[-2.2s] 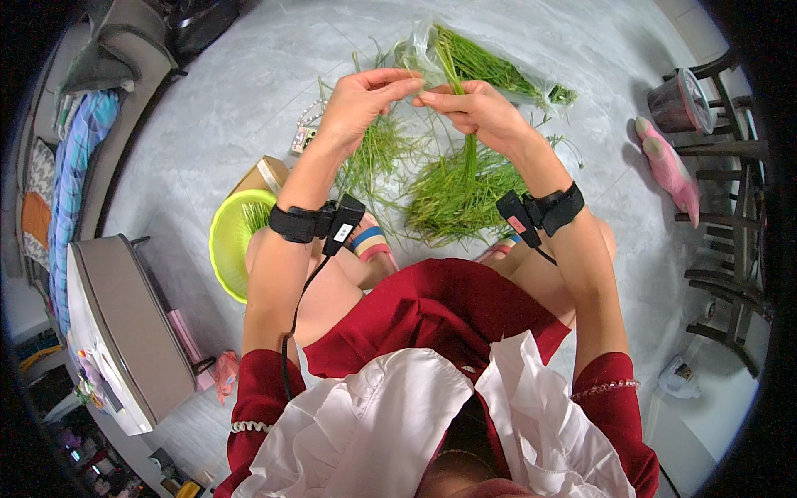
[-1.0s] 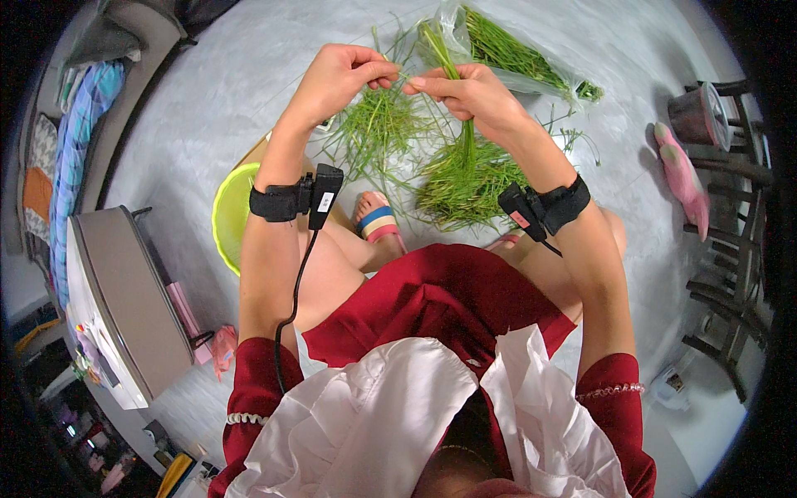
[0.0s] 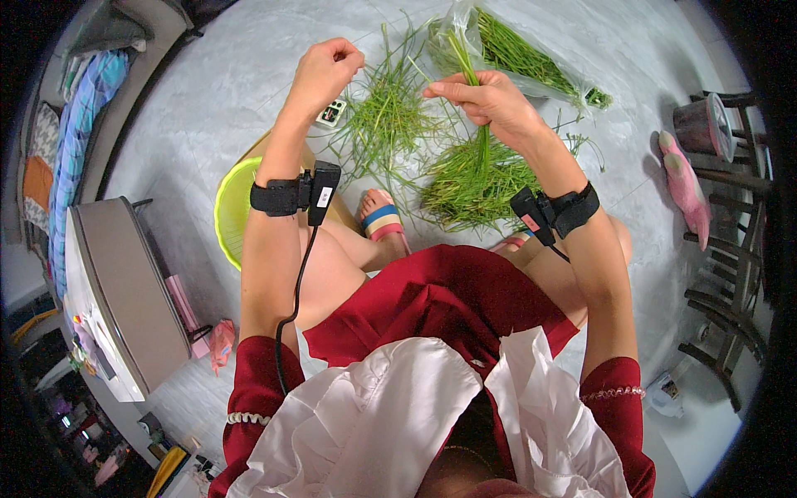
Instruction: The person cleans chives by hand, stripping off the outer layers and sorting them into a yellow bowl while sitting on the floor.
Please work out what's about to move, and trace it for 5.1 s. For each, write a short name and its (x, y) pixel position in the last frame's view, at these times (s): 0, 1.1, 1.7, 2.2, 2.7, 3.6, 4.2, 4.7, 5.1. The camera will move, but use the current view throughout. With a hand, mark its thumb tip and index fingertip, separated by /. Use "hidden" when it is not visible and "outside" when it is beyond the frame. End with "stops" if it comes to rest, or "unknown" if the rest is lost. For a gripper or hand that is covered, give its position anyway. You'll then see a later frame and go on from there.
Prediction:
bunch of green chives: (479, 106) (472, 109) (475, 105) (473, 106) (470, 86) (472, 101) stops
left hand: (365, 56)/(359, 64) (407, 36)/(415, 40) (428, 47)/(432, 50) (419, 41)/(419, 40) (334, 10)/(343, 16) (409, 21)/(408, 25) (423, 37)/(417, 37) (371, 12)/(371, 13) (391, 11)/(404, 18)
right hand: (439, 84)/(433, 94) (451, 73)/(437, 78) (460, 65)/(442, 74) (460, 65)/(441, 70) (464, 41)/(442, 44) (457, 55)/(432, 74) (467, 53)/(437, 69) (459, 56)/(441, 75) (459, 59)/(437, 72)

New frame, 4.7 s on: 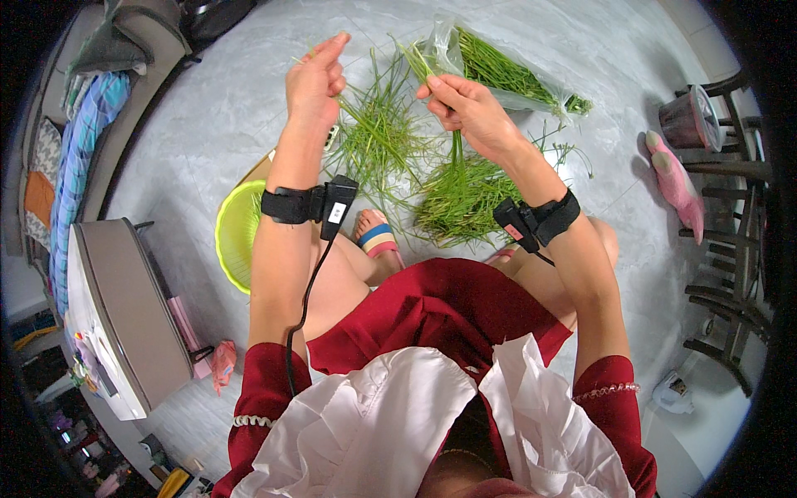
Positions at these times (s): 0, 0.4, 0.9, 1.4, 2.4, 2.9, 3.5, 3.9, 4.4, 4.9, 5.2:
bunch of green chives: (453, 121) (451, 121) (479, 103) (462, 120) (364, 116) (365, 110) (358, 101) (374, 93) (406, 97) (437, 115) (430, 108)
left hand: (356, 41)/(357, 42) (374, 39)/(387, 45) (365, 41)/(378, 49) (396, 53)/(406, 57) (361, 38)/(368, 45) (384, 43)/(393, 45) (324, 25)/(344, 30) (344, 28)/(361, 38) (406, 41)/(414, 58) (431, 51)/(441, 70) (431, 49)/(447, 67)
right hand: (437, 77)/(422, 96) (437, 80)/(418, 94) (464, 61)/(454, 76) (418, 78)/(415, 87) (446, 74)/(428, 84) (434, 80)/(419, 90) (472, 65)/(433, 86) (456, 102)/(454, 95) (461, 78)/(468, 57) (424, 98)/(421, 99) (427, 92)/(428, 100)

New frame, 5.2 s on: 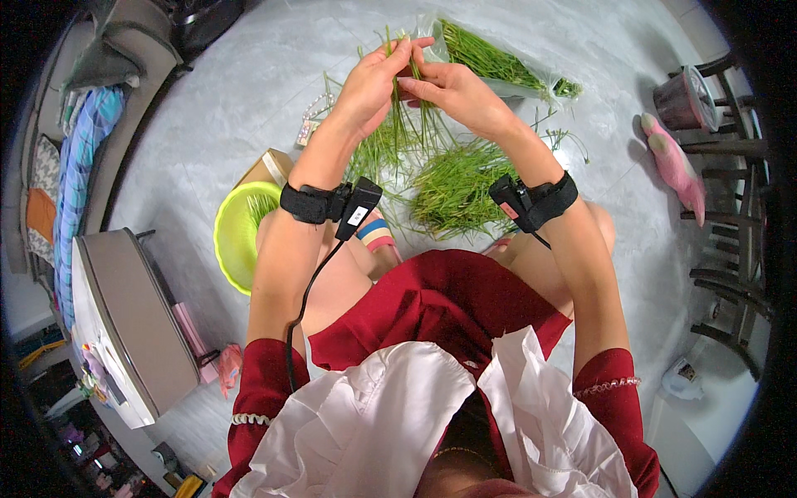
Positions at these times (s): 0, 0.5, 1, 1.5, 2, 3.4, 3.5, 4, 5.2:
bunch of green chives: (411, 100) (429, 116) (447, 92) (470, 77) (477, 69) (459, 76) stops
left hand: (407, 41)/(425, 58) (416, 47)/(427, 69) (417, 45)/(454, 71) (443, 68)/(474, 93) (445, 86)/(445, 77) (435, 79)/(437, 82) (431, 80)/(436, 83) (436, 81)/(436, 80) (443, 80)/(439, 73)
right hand: (407, 83)/(410, 92) (402, 94)/(398, 83) (461, 41)/(442, 45) (534, 24)/(517, 20) (529, 24)/(509, 23) (501, 27)/(480, 29) (499, 28)/(479, 30) (499, 29)/(478, 31) (492, 23)/(469, 24)

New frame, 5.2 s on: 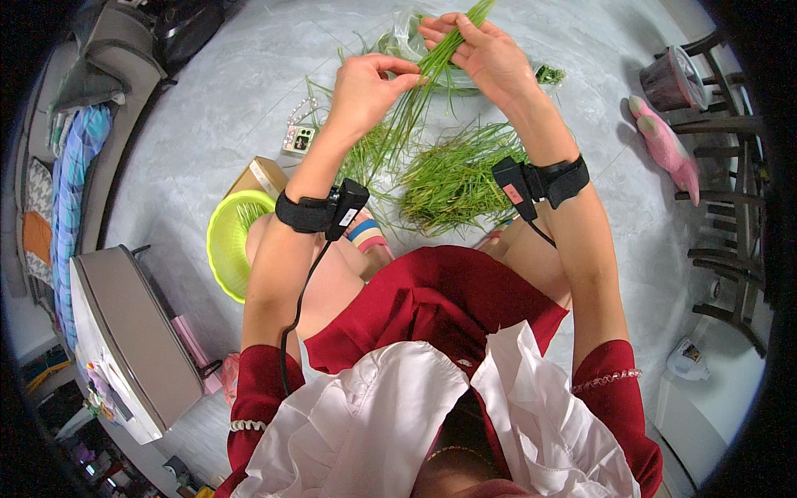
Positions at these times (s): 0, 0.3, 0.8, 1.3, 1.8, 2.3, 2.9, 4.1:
bunch of green chives: (431, 70) (430, 71) (430, 73) (430, 74) (430, 72) (435, 70) (460, 62) (433, 76)
left hand: (419, 75)/(415, 69) (417, 73)/(413, 72) (421, 85)/(413, 78) (408, 74)/(405, 74) (398, 69)/(402, 70) (393, 83)/(388, 87) (393, 89)/(397, 89) (454, 97)/(424, 60)
right hand: (465, 15)/(442, 17) (465, 16)/(441, 21) (463, 16)/(439, 20) (461, 17)/(436, 21) (457, 17)/(434, 23) (462, 15)/(440, 21) (516, 8)/(494, 8) (450, 31)/(436, 37)

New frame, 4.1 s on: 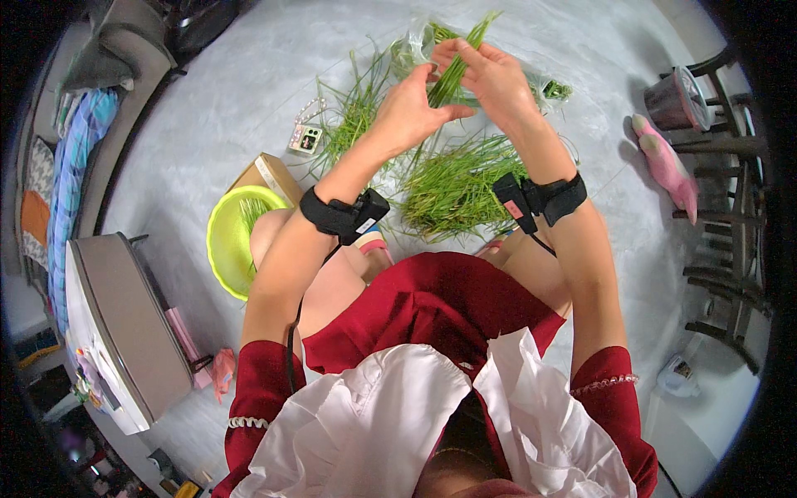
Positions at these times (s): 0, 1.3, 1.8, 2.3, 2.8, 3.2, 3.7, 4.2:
bunch of green chives: (446, 85) (470, 88) (478, 87) (486, 87) (486, 88) (485, 84) (498, 75) (514, 66)
left hand: (465, 107)/(437, 68) (444, 93)/(472, 112) (450, 112)/(469, 123) (446, 141)/(456, 142) (439, 152)/(451, 149) (437, 149)/(444, 148) (421, 135)/(434, 132) (385, 110)/(384, 100)
right hand: (465, 42)/(451, 47) (527, 31)/(512, 28) (543, 30)/(528, 25) (558, 29)/(542, 23) (560, 28)/(543, 22) (553, 29)/(537, 23) (573, 32)/(559, 26) (557, 25)/(541, 19)

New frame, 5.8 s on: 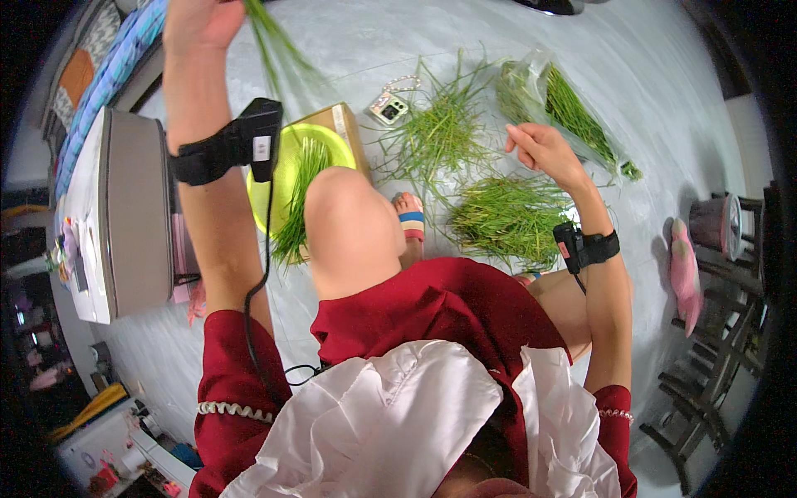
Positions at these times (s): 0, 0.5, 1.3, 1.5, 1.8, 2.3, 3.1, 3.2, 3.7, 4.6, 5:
bunch of green chives: (268, 37) (213, 175) (318, 167) stops
few chive stalks: hidden hidden hidden hidden hidden hidden hidden (512, 215) (497, 198) (471, 127) (459, 113)
left hand: outside (237, 126)/(244, 135) (301, 157)/(298, 155) (296, 114)/(294, 115) (444, 61)/(422, 62) (471, 195)/(471, 191) (527, 217)/(523, 212) (525, 222)/(520, 219) (521, 187)/(516, 188) (491, 100)/(494, 100) (472, 81)/(472, 83)
right hand: (512, 128)/(514, 150) (502, 140)/(496, 124) (499, 166)/(492, 159) (508, 165)/(501, 156) (547, 161)/(543, 160) (578, 188)/(572, 176) (593, 198)/(587, 195) (595, 200)/(589, 197) (578, 198)/(573, 194) (535, 163)/(528, 169) (558, 151)/(547, 154)

